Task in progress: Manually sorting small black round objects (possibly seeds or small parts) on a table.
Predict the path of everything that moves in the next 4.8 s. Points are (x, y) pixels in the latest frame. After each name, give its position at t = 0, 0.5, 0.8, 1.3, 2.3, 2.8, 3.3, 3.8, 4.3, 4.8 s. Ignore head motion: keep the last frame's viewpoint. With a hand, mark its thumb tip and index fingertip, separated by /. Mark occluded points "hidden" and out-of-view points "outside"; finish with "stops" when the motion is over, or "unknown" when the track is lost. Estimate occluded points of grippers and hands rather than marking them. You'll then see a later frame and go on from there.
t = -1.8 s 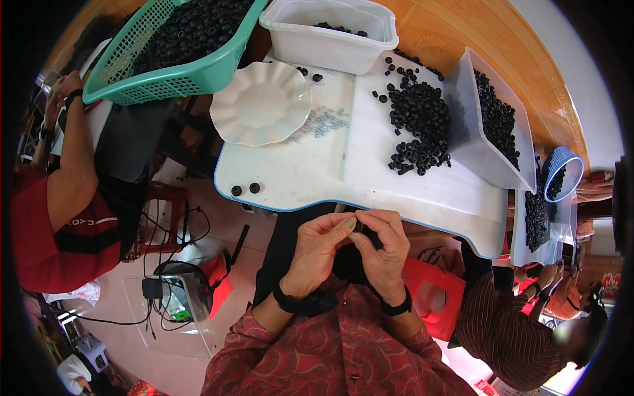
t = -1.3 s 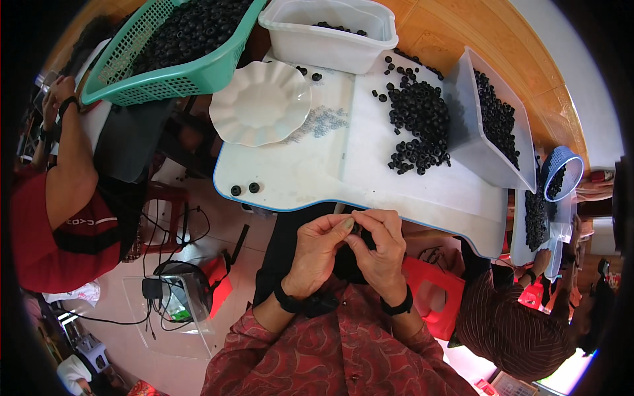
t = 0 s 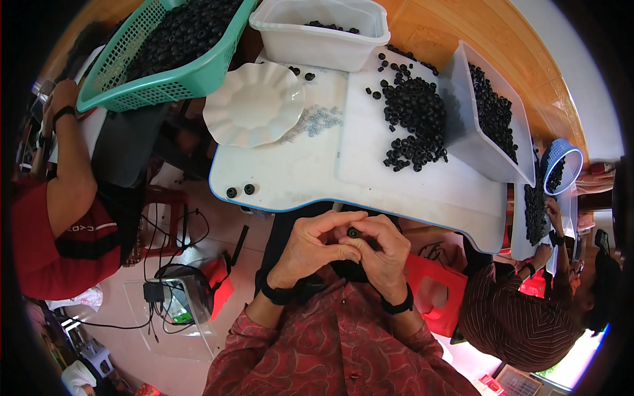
round black plastic part: (353, 233) (359, 228) (362, 230) (344, 193) hidden hidden hidden hidden hidden hidden
left hand: (357, 256)/(362, 215) (362, 249)/(364, 210) (359, 231)/(362, 214) (342, 180)/(348, 179) (327, 51)/(326, 57) (307, 158)/(304, 143) (319, 165)/(323, 150) (313, 159)/(319, 149) (321, 162)/(326, 152) (311, 167)/(314, 158)
right hand: (346, 238)/(358, 225) (353, 233)/(364, 217) (356, 232)/(362, 216) (387, 200)/(387, 191) (383, 201)/(381, 193) stops

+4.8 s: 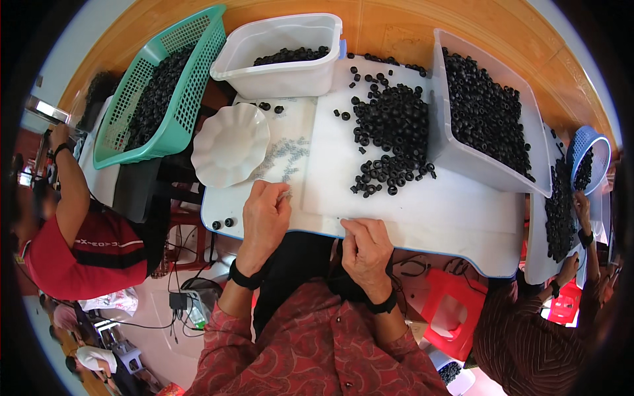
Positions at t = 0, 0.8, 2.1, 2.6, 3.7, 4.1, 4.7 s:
tiny metal spring: hidden hidden (323, 221) (324, 221) (327, 221) (332, 218) (359, 214)
left hand: (283, 198)/(286, 190) (291, 190)/(293, 186) (317, 225)/(320, 220) (320, 226)/(324, 218) (310, 211)/(316, 218) (293, 199)/(293, 196) (332, 222)/(334, 220)
right hand: (355, 231)/(348, 222) (354, 234)/(348, 221) (330, 221)/(328, 218) (333, 222)/(329, 220) (335, 222)/(333, 227) (340, 220)/(335, 221) (343, 226)/(337, 227)

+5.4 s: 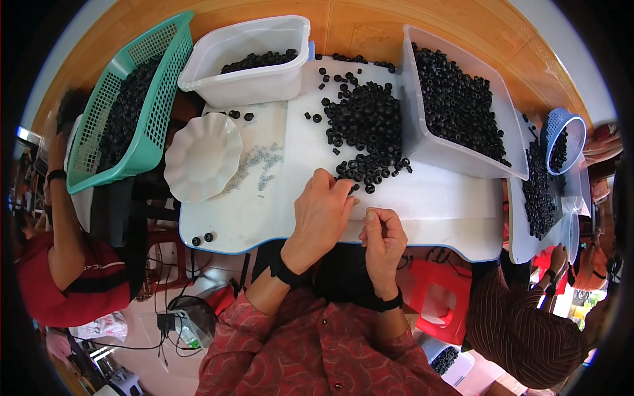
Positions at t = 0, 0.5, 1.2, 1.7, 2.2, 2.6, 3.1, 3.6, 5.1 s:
tiny metal spring: (367, 209) (366, 208) (347, 224) (331, 230) hidden hidden hidden hidden hidden
round black plastic cap: (354, 188) (349, 193) (326, 221) (325, 227) (323, 242) (316, 239) (311, 233) stops
small black plastic insert: (332, 191) (332, 191) (332, 191) (332, 191) (332, 191) (332, 191) (331, 191) hidden (323, 229)
left hand: (353, 199)/(350, 182) (351, 198)/(348, 185) (319, 224)/(327, 210) (317, 229)/(325, 216) (317, 244)/(326, 234) (310, 240)/(321, 231) (304, 233)/(314, 225) stops
right hand: (370, 215)/(369, 216) (369, 214)/(368, 216) (354, 229)/(354, 228) (336, 235)/(336, 230) (329, 244)/(334, 244) (324, 238)/(327, 238) (338, 200)/(334, 188) (336, 207)/(336, 200) (327, 235)/(324, 223)

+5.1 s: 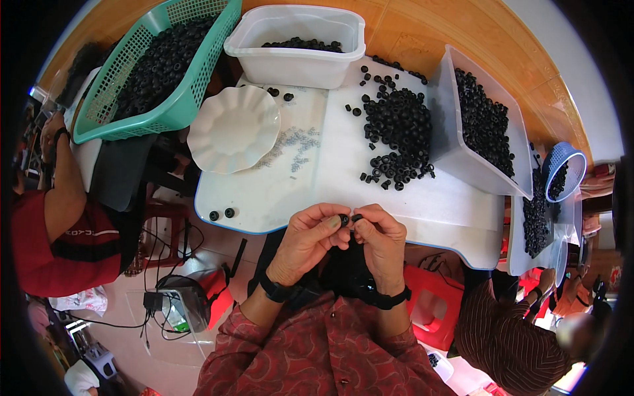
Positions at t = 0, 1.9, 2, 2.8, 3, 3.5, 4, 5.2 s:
right hand: (358, 224)/(356, 212) (356, 223)/(358, 216) (356, 222)/(358, 216) (357, 221)/(356, 215) (357, 221)/(357, 216) (358, 220)/(357, 215) (359, 220)/(357, 213) (355, 231)/(356, 227)

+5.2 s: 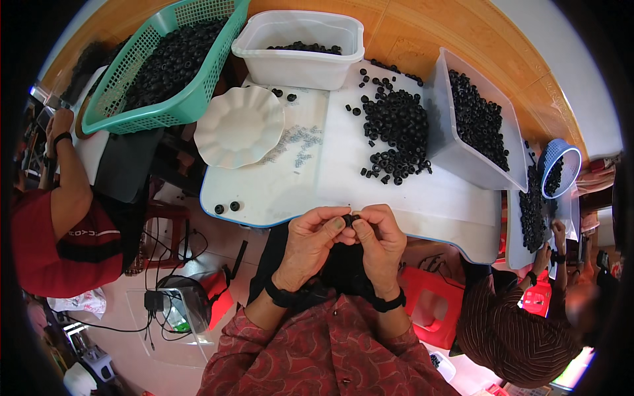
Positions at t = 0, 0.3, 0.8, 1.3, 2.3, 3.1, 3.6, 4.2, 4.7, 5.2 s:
round black plastic cap: (348, 220) (348, 222) (349, 225) (348, 228) (351, 229) (352, 234) (352, 237) (351, 235) (350, 241) (350, 240)
left hand: (337, 221)/(346, 209) (338, 223)/(348, 212) (344, 231)/(350, 215) (344, 234)/(349, 218) (348, 236)/(350, 224) (346, 230)/(349, 227) (347, 229)/(352, 229) (348, 239)/(350, 217) (347, 261)/(357, 221) (346, 260)/(355, 220)
right hand: (357, 222)/(358, 218) (358, 224)/(360, 218) (360, 225)/(361, 219) (360, 228)/(359, 222) (349, 241)/(356, 217) (347, 242)/(357, 224) (344, 245)/(356, 226) stops

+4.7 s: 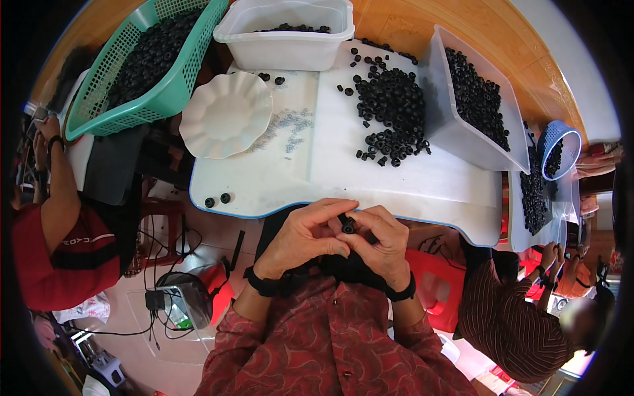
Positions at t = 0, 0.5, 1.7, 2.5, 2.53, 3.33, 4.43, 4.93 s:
left hand: (346, 249)/(355, 206) (345, 249)/(353, 206) (348, 236)/(352, 210) (343, 222)/(346, 216) (343, 222)/(345, 216) (348, 237)/(354, 202) (349, 241)/(355, 207) (344, 223)/(348, 202)

